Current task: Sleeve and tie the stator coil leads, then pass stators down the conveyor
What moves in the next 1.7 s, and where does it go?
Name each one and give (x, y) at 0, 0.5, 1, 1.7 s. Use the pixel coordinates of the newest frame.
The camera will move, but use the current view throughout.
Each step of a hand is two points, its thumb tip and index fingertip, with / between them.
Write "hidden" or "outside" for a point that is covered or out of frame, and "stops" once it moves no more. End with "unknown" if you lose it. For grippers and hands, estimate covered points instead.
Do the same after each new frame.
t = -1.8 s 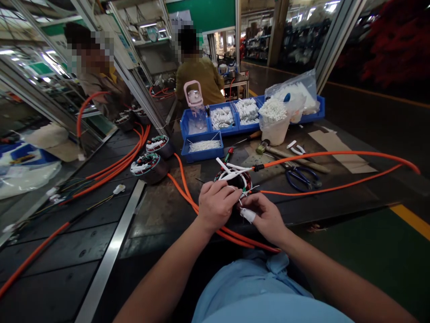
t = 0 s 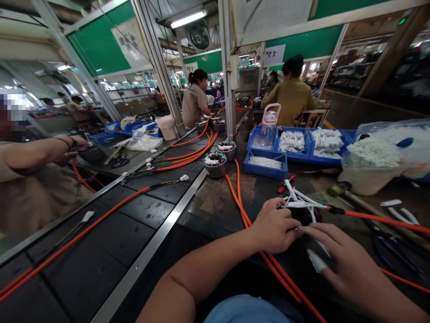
left hand: (303, 237)/(301, 230) (302, 237)/(297, 231) (302, 237)/(296, 233) (289, 224)/(300, 215)
right hand: (330, 262)/(306, 233) (309, 229)/(300, 222) (305, 221)/(299, 221) (356, 278)/(343, 258)

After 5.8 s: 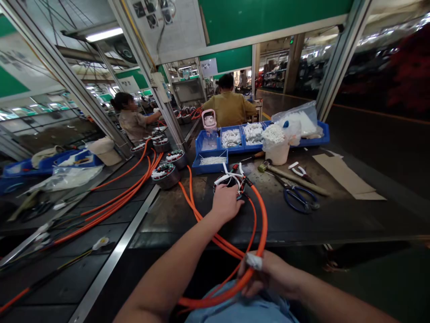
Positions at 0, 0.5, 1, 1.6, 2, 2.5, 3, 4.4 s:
stator with loose white-sleeved leads and orange cable: (230, 188) (220, 209) (219, 206) (219, 205) (219, 207) (219, 205) (218, 203) (222, 206)
left hand: (242, 204)/(240, 191) (206, 224)/(219, 207) (225, 224)/(223, 208) (226, 215)/(223, 217) (211, 226)/(208, 206) (225, 222)/(226, 213) (221, 218)/(226, 215) (224, 219)/(228, 210)
right hand: (244, 263)/(238, 280) (221, 280)/(211, 280) (229, 212)/(226, 213) (234, 207)/(226, 205) (226, 214)/(227, 210) stops

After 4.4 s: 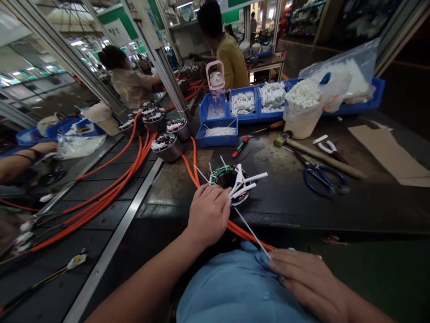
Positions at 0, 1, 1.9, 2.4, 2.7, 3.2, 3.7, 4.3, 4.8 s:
white cable tie: hidden (227, 198) (237, 209) (234, 202) (236, 209) (235, 210) (234, 203) (235, 210) (235, 208)
left hand: (230, 201)/(235, 191) (225, 201)/(219, 174) (226, 205)/(235, 196) stops

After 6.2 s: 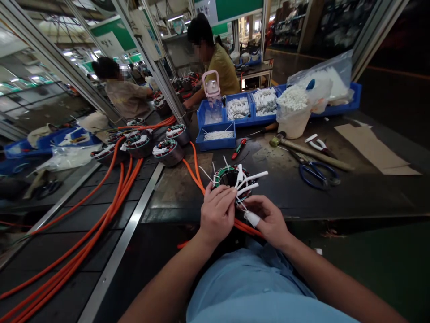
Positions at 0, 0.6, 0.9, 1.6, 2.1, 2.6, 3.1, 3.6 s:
tied stator with orange cable: (167, 152) (167, 152) (167, 152) (167, 152) (167, 152) (167, 151) (81, 212) (59, 229)
tied stator with orange cable: (177, 135) (177, 135) (177, 135) (177, 135) (177, 135) (177, 135) (176, 138) (107, 178)
left hand: (232, 200)/(239, 192) (232, 201)/(240, 193) (232, 200)/(234, 191) (232, 204)/(230, 201) (208, 201)/(209, 187) (170, 162)/(165, 155) (83, 213)/(74, 211) (73, 235)/(57, 229)
right hand: (246, 215)/(246, 204) (240, 202)/(239, 200) (238, 199)/(246, 203) (236, 192)/(232, 193) (231, 182)/(228, 185) (195, 143)/(187, 139) (173, 144)/(175, 137) (104, 185)/(105, 177)

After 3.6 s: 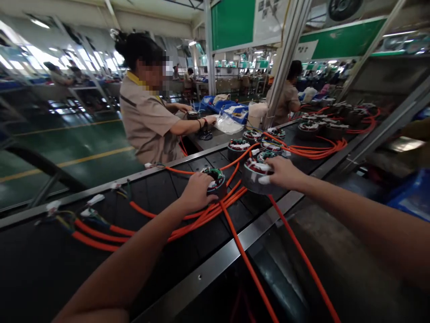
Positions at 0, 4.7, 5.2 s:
tied stator with orange cable: (213, 183) hidden outside
tied stator with orange cable: (261, 174) hidden (187, 213)

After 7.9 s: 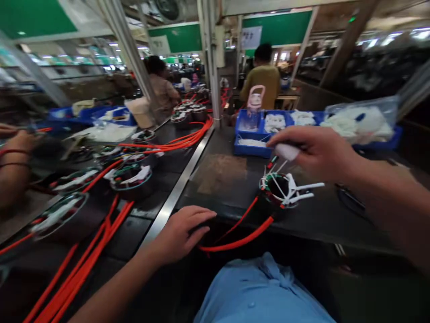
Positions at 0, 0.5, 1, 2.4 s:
stator with loose white-sleeved leads and orange cable: (278, 191) (290, 181) (297, 177) (292, 175)
left hand: (205, 230)/(216, 218) (303, 216)/(293, 187) (289, 207)/(281, 190) (292, 203)/(281, 194)
right hand: (276, 158)/(266, 155) (323, 194)/(313, 178) (306, 200)/(293, 192) (296, 195)/(289, 196)

